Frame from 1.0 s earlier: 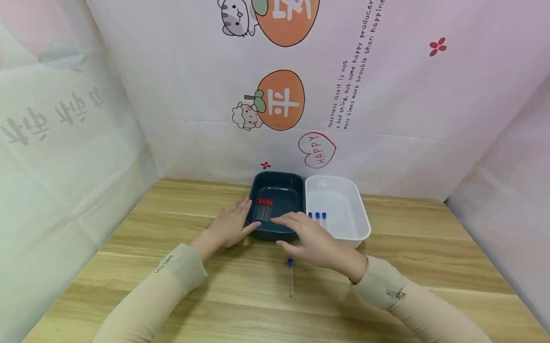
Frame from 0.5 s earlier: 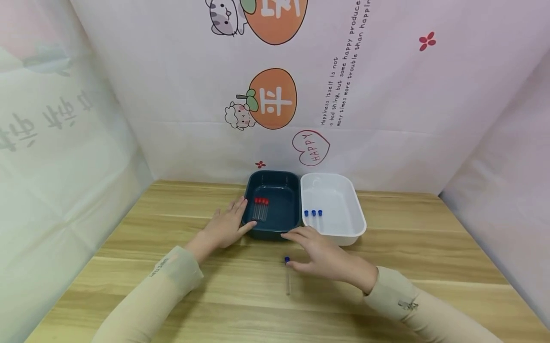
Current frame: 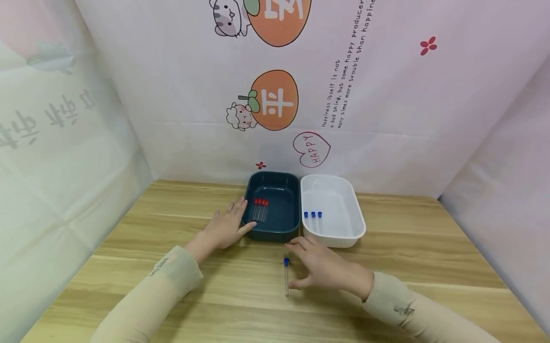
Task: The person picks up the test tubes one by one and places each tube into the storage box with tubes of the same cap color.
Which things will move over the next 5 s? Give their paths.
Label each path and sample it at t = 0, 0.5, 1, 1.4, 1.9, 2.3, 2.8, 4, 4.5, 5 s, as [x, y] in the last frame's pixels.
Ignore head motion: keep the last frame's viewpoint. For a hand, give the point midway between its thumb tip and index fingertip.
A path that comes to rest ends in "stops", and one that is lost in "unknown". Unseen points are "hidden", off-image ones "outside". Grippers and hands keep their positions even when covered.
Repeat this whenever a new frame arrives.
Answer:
clear test tube with blue cap: [286, 276] [286, 276] [286, 277] [286, 276] [289, 276] [289, 273] [292, 261] [316, 231] [329, 221] [335, 212]
right hand: [292, 264] [290, 270] [289, 273] [289, 274] [291, 276] [292, 274] [295, 260] [320, 231] [333, 222] [339, 212]

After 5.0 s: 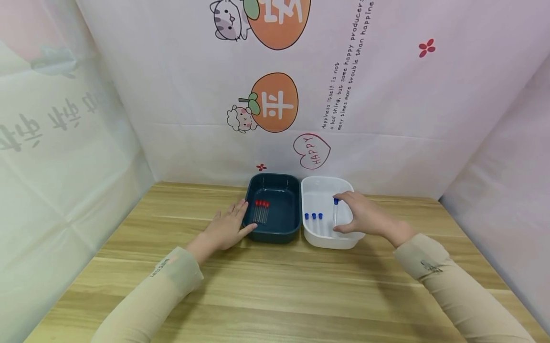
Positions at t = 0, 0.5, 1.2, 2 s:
clear test tube with blue cap: [335, 213] [331, 218] [326, 221] [326, 225]
right hand: [340, 214] [336, 217] [331, 221] [331, 225]

